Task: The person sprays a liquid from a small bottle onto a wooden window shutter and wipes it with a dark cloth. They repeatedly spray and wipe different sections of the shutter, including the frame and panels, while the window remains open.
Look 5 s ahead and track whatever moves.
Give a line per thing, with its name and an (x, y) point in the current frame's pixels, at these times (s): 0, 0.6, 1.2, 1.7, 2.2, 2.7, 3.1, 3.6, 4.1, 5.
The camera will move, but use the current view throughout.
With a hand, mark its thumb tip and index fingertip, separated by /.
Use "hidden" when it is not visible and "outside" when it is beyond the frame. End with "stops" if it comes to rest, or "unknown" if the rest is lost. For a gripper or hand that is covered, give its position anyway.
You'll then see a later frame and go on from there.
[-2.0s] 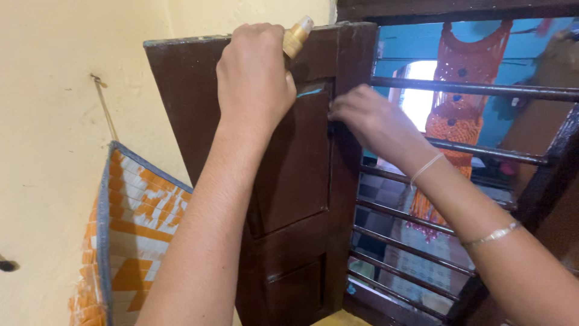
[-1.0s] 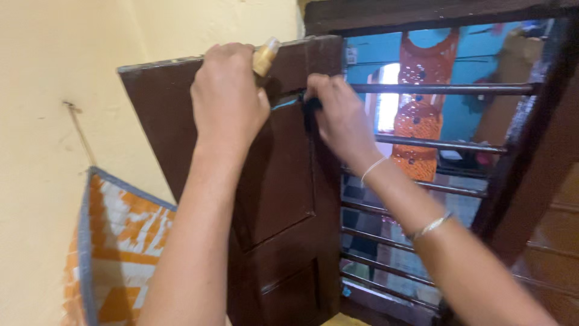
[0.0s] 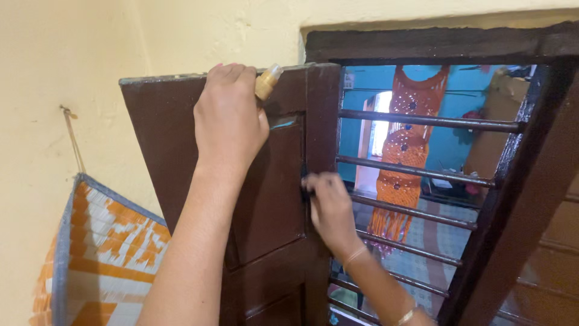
small spray bottle with gold collar: (262, 89) (270, 86) (273, 82) (277, 79) (276, 84) (281, 88) (275, 88) hidden hidden (259, 67)
dark cloth: (306, 186) (309, 170) (310, 218) (318, 123) (316, 221) (320, 211) (295, 260) (314, 252) (258, 277) (226, 142)
brown wooden shutter with latch: (253, 186) (256, 182) (252, 189) (252, 190) (252, 192) (262, 192) (262, 189) (266, 186) stops
left hand: (250, 100)/(253, 82) (252, 97)/(256, 82) (251, 94)/(256, 82) (254, 93)/(262, 80) (254, 96)/(260, 82) (260, 99)/(263, 84) (257, 98)/(260, 93) unknown
right hand: (317, 197)/(310, 181) (318, 175)/(311, 157) (318, 226)/(312, 209) (324, 131)/(322, 111) (324, 215)/(321, 204) (325, 209)/(321, 196) (286, 257)/(309, 256) (314, 250)/(335, 252) (259, 278)/(270, 278) (239, 165)/(227, 151)

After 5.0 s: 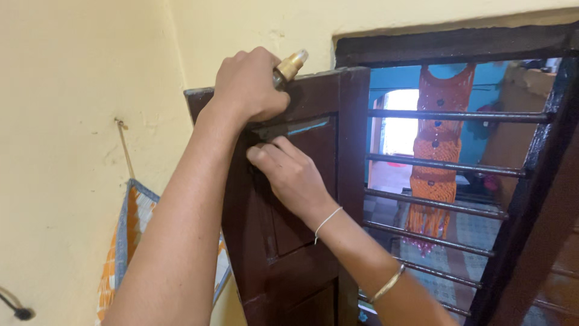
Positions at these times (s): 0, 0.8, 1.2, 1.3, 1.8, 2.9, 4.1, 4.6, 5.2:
small spray bottle with gold collar: (281, 75) (280, 79) (275, 85) (272, 85) (268, 87) (316, 153) (309, 117) (277, 132) (230, 168)
dark cloth: (253, 145) (343, 120) (358, 88) (349, 88) (341, 98) (341, 230) (337, 180) (325, 100) (335, 83)
left hand: (272, 98)/(275, 85) (274, 101)/(274, 90) (271, 105)/(272, 94) (271, 106)/(270, 93) (271, 105)/(271, 86) (334, 148)/(302, 107) (318, 111)/(307, 74) (291, 127)/(271, 83) (245, 164)/(218, 118)
right hand: (265, 165)/(254, 153) (355, 121)/(358, 100) (349, 97)/(364, 77) (339, 105)/(344, 87) (353, 122)/(347, 102) (351, 239)/(344, 230) (349, 194)/(338, 179) (344, 121)/(335, 111) (357, 97)/(343, 90)

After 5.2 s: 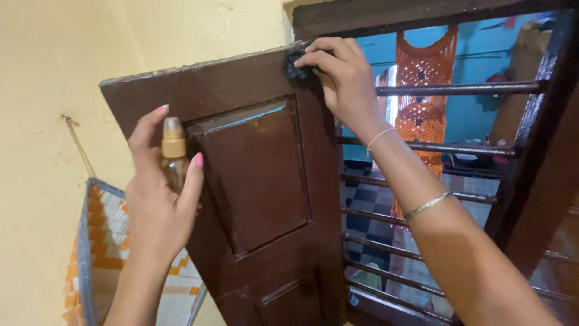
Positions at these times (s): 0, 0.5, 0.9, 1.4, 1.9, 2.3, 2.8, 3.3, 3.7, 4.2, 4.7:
small spray bottle with gold collar: (176, 168) (194, 288) (191, 301) (191, 305) (194, 303) (194, 304) (196, 309) (193, 308) (193, 305) (193, 302) (191, 311)
dark cloth: (299, 64) (333, 232) (246, 270) (237, 283) (324, 216) (323, 223) (255, 263) (326, 228) (251, 267) (226, 147) (229, 288)
left hand: (196, 162)/(154, 115) (208, 279)/(193, 255) (209, 295)/(195, 257) (209, 299)/(197, 261) (211, 301)/(200, 261) (211, 302)/(200, 261) (214, 305)/(199, 263) (211, 305)/(200, 264) (209, 304)/(199, 265) (210, 300)/(199, 261) (209, 305)/(197, 266)
right hand: (324, 79)/(307, 72) (331, 237)/(329, 228) (262, 275)/(251, 267) (258, 289)/(246, 280) (331, 230)/(319, 214) (327, 237)/(320, 224) (262, 284)/(248, 258) (333, 251)/(317, 226) (261, 275)/(247, 255) (250, 156)/(227, 136) (238, 304)/(222, 289)

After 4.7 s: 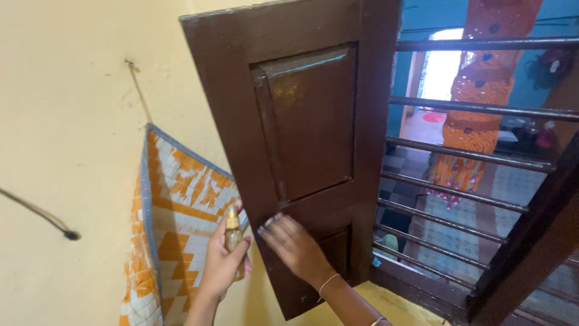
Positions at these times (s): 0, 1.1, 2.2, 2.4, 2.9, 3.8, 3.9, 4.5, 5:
small spray bottle with gold collar: (234, 241) (226, 249) (246, 253) (252, 243) (289, 189) (306, 172) (309, 177) (350, 169) (553, 169)
dark cloth: (269, 226) (370, 193) outside outside outside outside outside outside outside
brown wooden shutter with latch: (308, 127) (297, 127) (327, 139) (349, 146) (352, 130) (350, 145) (348, 152) (374, 161) (487, 128)
left hand: (251, 238)/(240, 204) (243, 248)/(235, 214) (258, 243)/(250, 214) (276, 235)/(270, 207) (301, 179)/(278, 107) (321, 168)/(295, 75) (321, 174)/(297, 77) (366, 173)/(346, 57) (566, 183)/outside
right hand: (276, 241)/(263, 226) (370, 207)/(373, 187) outside outside outside outside outside outside outside

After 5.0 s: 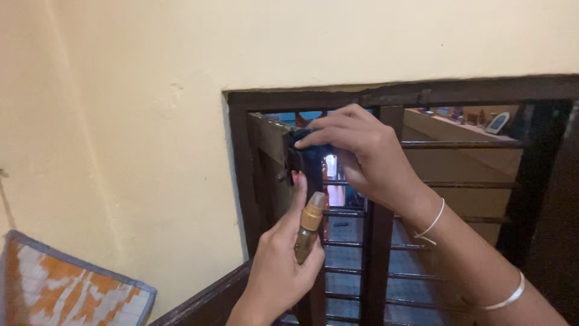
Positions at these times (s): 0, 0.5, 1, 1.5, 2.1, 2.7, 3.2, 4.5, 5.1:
small spray bottle with gold collar: (307, 235) (407, 185) (413, 169) (405, 166) (307, 172) (275, 145) (282, 140) (225, 161) (223, 159)
dark cloth: (308, 147) (395, 135) (407, 128) (403, 127) (350, 187) (337, 132) (337, 130) (251, 168) (249, 149)
brown wooden shutter with latch: (285, 217) (322, 196) (327, 190) (325, 185) (318, 188) stops
left hand: (318, 240)/(297, 172) (400, 203)/(390, 154) (398, 187)/(396, 148) (389, 186)/(388, 143) (320, 170)/(304, 140) (283, 144)/(271, 115) (289, 138)/(278, 110) (235, 157)/(215, 134) (234, 155)/(214, 133)
right hand: (338, 148)/(306, 140) (416, 159)/(394, 132) (421, 150)/(399, 128) (413, 150)/(395, 127) (362, 204)/(345, 183) (335, 144)/(337, 123) (337, 144)/(336, 122) (265, 180)/(256, 168) (263, 152)/(251, 143)

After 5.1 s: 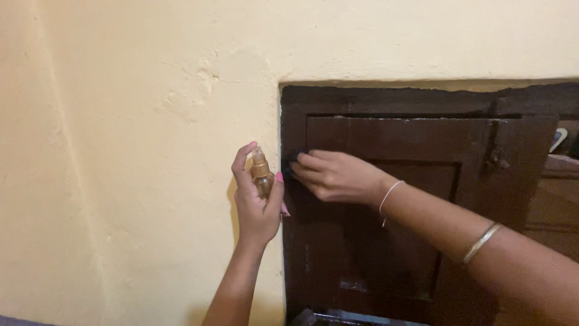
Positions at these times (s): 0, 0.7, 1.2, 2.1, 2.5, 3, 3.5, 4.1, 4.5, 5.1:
small spray bottle with gold collar: (262, 179) (262, 183) (265, 232) (264, 262) (262, 260) (258, 259) (255, 258) (251, 262) stops
dark cloth: (294, 165) (296, 183) (299, 239) (303, 295) (303, 290) (322, 246) (312, 248) (319, 145) (333, 297) outside
left hand: (277, 174)/(251, 142) (278, 178)/(250, 147) (278, 226)/(257, 196) (288, 248)/(274, 264) (287, 248)/(273, 264) (284, 246)/(272, 261) (280, 247)/(267, 262) stops
right hand: (314, 169)/(297, 157) (316, 203)/(306, 189) (323, 256)/(312, 243) (324, 323)/(316, 306) (317, 316)/(306, 304) (337, 266)/(324, 252) (332, 268)/(321, 258) (327, 173)/(319, 169) (356, 300)/(341, 296) outside

